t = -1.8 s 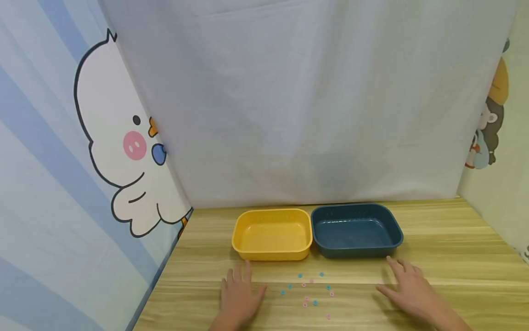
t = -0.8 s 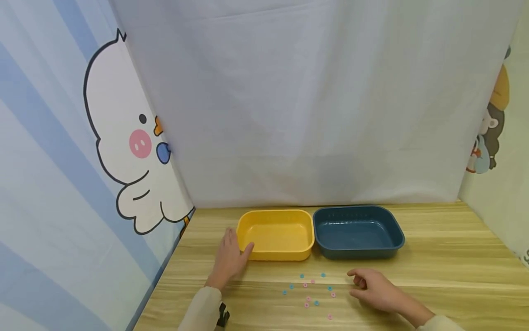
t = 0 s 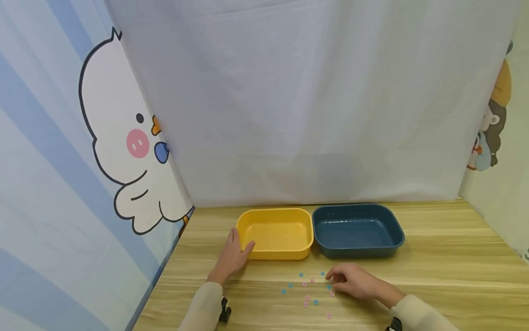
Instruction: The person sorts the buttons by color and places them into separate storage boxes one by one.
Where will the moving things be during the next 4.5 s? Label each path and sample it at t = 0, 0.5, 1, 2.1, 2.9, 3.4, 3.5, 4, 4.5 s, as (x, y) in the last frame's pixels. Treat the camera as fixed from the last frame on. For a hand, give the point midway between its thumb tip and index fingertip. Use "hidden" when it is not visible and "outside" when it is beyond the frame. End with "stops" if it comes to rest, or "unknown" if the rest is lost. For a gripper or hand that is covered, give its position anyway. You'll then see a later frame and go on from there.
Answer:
small blue button: (329, 287) (329, 287) (329, 287) (329, 284) (322, 258) (315, 244) (314, 242) (308, 237) (307, 234)
right hand: (321, 276) (319, 281) (320, 280) (323, 277) (316, 252) (310, 240) (308, 238) (302, 233) (300, 229)

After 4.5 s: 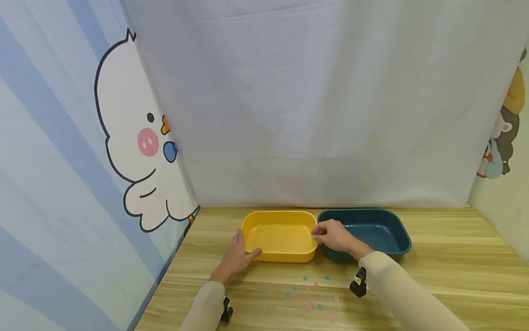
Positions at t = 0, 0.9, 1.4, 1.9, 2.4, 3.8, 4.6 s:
small blue button: (313, 236) (313, 230) (311, 229) (294, 237) stops
right hand: (307, 231) (306, 226) (305, 225) (306, 223) (310, 233) (320, 270) (320, 272)

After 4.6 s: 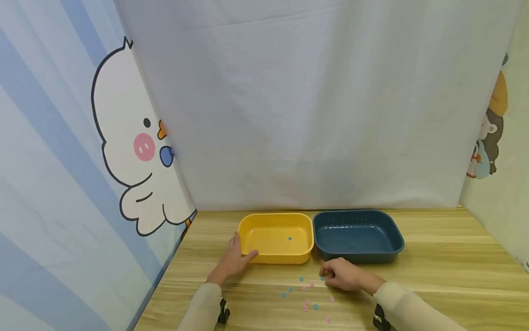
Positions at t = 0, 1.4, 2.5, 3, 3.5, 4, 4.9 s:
small blue button: (323, 278) (324, 279) (321, 267) (316, 252) (314, 242) (310, 237) (305, 233)
right hand: (316, 272) (318, 275) (313, 260) (309, 248) (308, 237) (304, 234) (299, 230)

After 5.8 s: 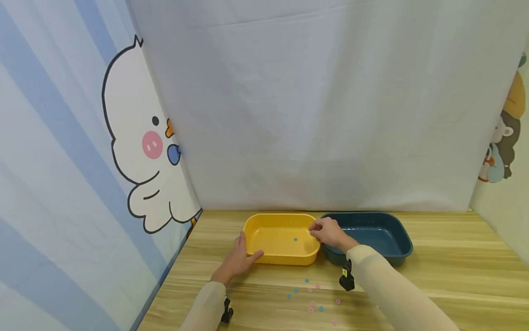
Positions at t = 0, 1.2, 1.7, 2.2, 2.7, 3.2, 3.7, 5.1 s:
small blue button: (311, 232) (310, 252) stops
small blue button: (321, 309) (321, 309) (321, 309) (321, 309) (321, 309) (320, 309) (319, 308) (319, 283)
right hand: (304, 228) (308, 242) (316, 272) (316, 294) (313, 300) (313, 300) (313, 300) (313, 275)

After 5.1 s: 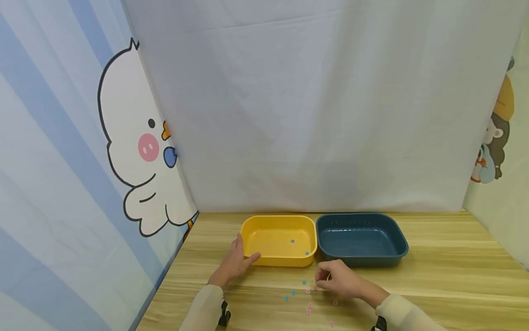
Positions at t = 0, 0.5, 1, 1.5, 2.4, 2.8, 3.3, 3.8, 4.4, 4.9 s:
small blue button: (316, 284) (315, 269) (314, 255) (311, 244) (308, 238) (306, 236) (305, 234) (304, 245) stops
right hand: (310, 276) (309, 261) (306, 249) (304, 239) (302, 233) (300, 231) (299, 229) (299, 228) (301, 233) (302, 244)

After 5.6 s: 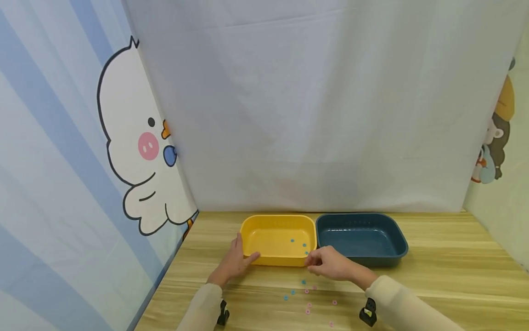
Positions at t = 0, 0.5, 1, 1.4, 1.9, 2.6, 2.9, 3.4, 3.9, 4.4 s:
small blue button: (303, 282) (303, 282) (303, 282) (303, 282) (303, 281) (302, 282) (302, 282) (303, 282) (305, 277) (305, 266)
right hand: (300, 262) (301, 270) (299, 274) (298, 274) (297, 274) (296, 275) (296, 276) (299, 275) (300, 270) (300, 260)

